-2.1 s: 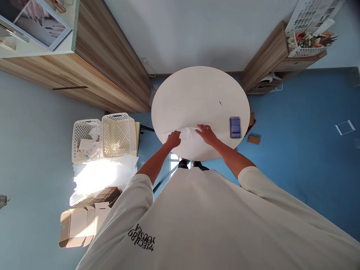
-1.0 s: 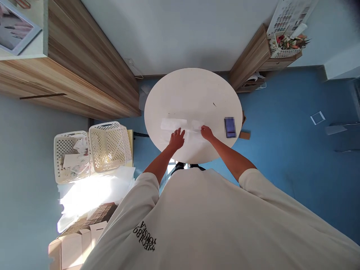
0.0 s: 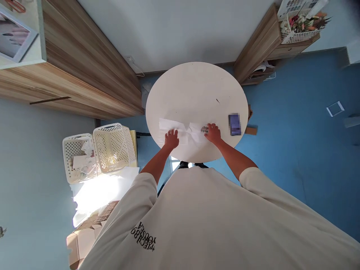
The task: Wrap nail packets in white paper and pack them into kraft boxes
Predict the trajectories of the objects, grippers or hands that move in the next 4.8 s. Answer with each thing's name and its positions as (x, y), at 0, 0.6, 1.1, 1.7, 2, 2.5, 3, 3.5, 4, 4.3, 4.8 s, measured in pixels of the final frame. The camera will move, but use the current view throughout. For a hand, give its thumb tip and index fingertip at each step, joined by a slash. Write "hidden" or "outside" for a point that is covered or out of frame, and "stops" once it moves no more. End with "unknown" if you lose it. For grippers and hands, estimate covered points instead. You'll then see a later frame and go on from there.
white wrapping paper sheet: (183, 135) (194, 126) (189, 125) (192, 125) (192, 126) (192, 125) (193, 126) (193, 120) (191, 118) (191, 118) (189, 122)
packet of dark press-on nails: (205, 130) (217, 125) (196, 133) (195, 133) (195, 133) (195, 132) (194, 133) (194, 131) hidden hidden hidden
left hand: (177, 139)/(177, 130) (193, 139)/(193, 125) (185, 140)/(187, 130) (185, 140)/(189, 129) (187, 144)/(192, 134) (190, 139)/(193, 130) (190, 134)/(191, 127) (182, 137)/(188, 128) (193, 141)/(197, 132) stops
right hand: (205, 134)/(207, 126) (214, 130)/(221, 123) (199, 138)/(197, 128) (198, 137)/(197, 128) (200, 139)/(199, 132) (206, 141)/(203, 140) (204, 139)/(203, 140) (204, 131)/(202, 132) (204, 130)/(202, 131) (203, 135)/(199, 133) (201, 138)/(196, 134)

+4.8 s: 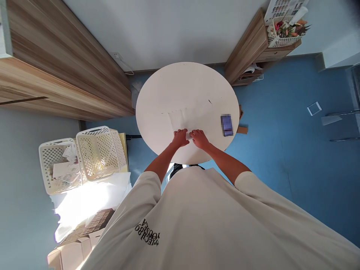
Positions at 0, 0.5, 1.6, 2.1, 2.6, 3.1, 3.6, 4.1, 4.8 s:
left hand: (186, 141)/(188, 133) (185, 143)/(188, 139) (184, 138)/(186, 127) (185, 138)/(186, 128) (187, 139)/(192, 129) (187, 137)/(188, 129) (179, 136)/(180, 127) (178, 135)/(175, 134) (186, 136)/(185, 132)
right hand: (195, 139)/(189, 135) (192, 140)/(190, 139) (192, 135)/(190, 127) (197, 131)/(200, 126) (196, 135)/(200, 132) (195, 135)/(194, 131) (191, 135)/(187, 131) stops

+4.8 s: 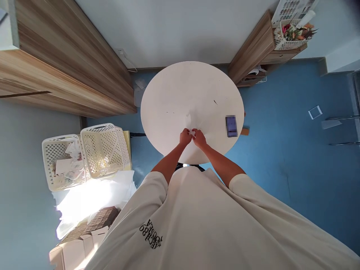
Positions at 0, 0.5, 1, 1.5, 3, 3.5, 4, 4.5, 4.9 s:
white wrapping paper sheet: (191, 124) (192, 124) (192, 124) (191, 133) (187, 130) (165, 125) (155, 120) stops
left hand: (190, 136)/(190, 132) (187, 139)/(192, 133) (187, 139)/(192, 132) (189, 146)/(191, 140) (186, 147)/(190, 135) (164, 143)/(167, 130) (154, 139)/(157, 127) (156, 144)/(159, 132) (140, 152)/(144, 146)
right hand: (194, 137)/(192, 131) (197, 139)/(193, 132) (198, 141)/(193, 135) (196, 145)/(192, 141) (192, 141)/(189, 133) (169, 136)/(167, 129) (160, 133)/(157, 125) (172, 141)/(169, 133) (166, 150)/(162, 142)

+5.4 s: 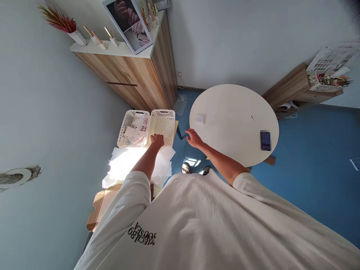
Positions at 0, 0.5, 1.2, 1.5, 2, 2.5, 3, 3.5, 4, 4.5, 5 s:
clear plastic nail case: hidden hidden (175, 124) (200, 128) (226, 135) (231, 140) stops
left hand: (162, 143)/(163, 140) (166, 142)/(166, 138) (171, 128)/(175, 124) (193, 132)/(200, 129) (219, 134)/(224, 132) (230, 139)/(231, 137) (230, 136)/(228, 135) (229, 136)/(228, 135) unknown
right hand: (188, 137)/(184, 132) (187, 138)/(184, 133) (188, 136)/(186, 130) (204, 130)/(202, 127) (232, 134)/(232, 133) (234, 138)/(234, 136) (236, 135)/(234, 138) (236, 135)/(233, 137) (237, 138)/(232, 138) stops

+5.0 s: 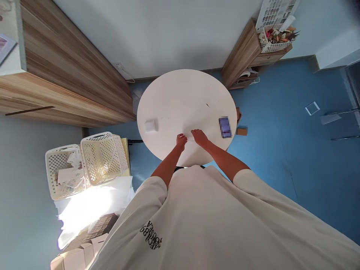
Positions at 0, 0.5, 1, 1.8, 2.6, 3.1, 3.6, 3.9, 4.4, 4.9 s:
card of pink press-on nails: hidden hidden hidden hidden hidden hidden hidden hidden (84, 145) (159, 138)
left hand: (187, 138)/(183, 133) (186, 144)/(182, 136) (188, 144)/(186, 137) (178, 145)/(176, 140) (119, 160)/(123, 155) (74, 164)/(78, 158) (78, 165)/(77, 159) (62, 166)/(62, 163) (75, 148)/(78, 142) (150, 138)/(156, 133)
right hand: (196, 137)/(191, 135) (196, 132)/(192, 127) (195, 139)/(192, 135) (189, 138)/(184, 135) (136, 156)/(131, 155) (104, 162)/(100, 162) (99, 162)/(97, 161) (98, 164)/(94, 163) (112, 153)/(108, 151) (164, 136)/(163, 137)

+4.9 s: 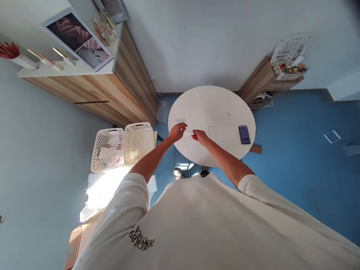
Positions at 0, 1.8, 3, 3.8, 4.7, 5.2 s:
card of pink press-on nails: (189, 131) (211, 139) (211, 135) stops
left hand: (182, 130)/(187, 127) (207, 135)/(206, 129) (205, 145)/(209, 137) (202, 150)/(206, 138) (180, 161)/(181, 152) (154, 170)/(159, 163)
right hand: (192, 131)/(192, 132) (216, 134)/(214, 130) (216, 146)/(212, 137) (218, 149)/(214, 139) (199, 154)/(194, 148) (179, 173)/(176, 167)

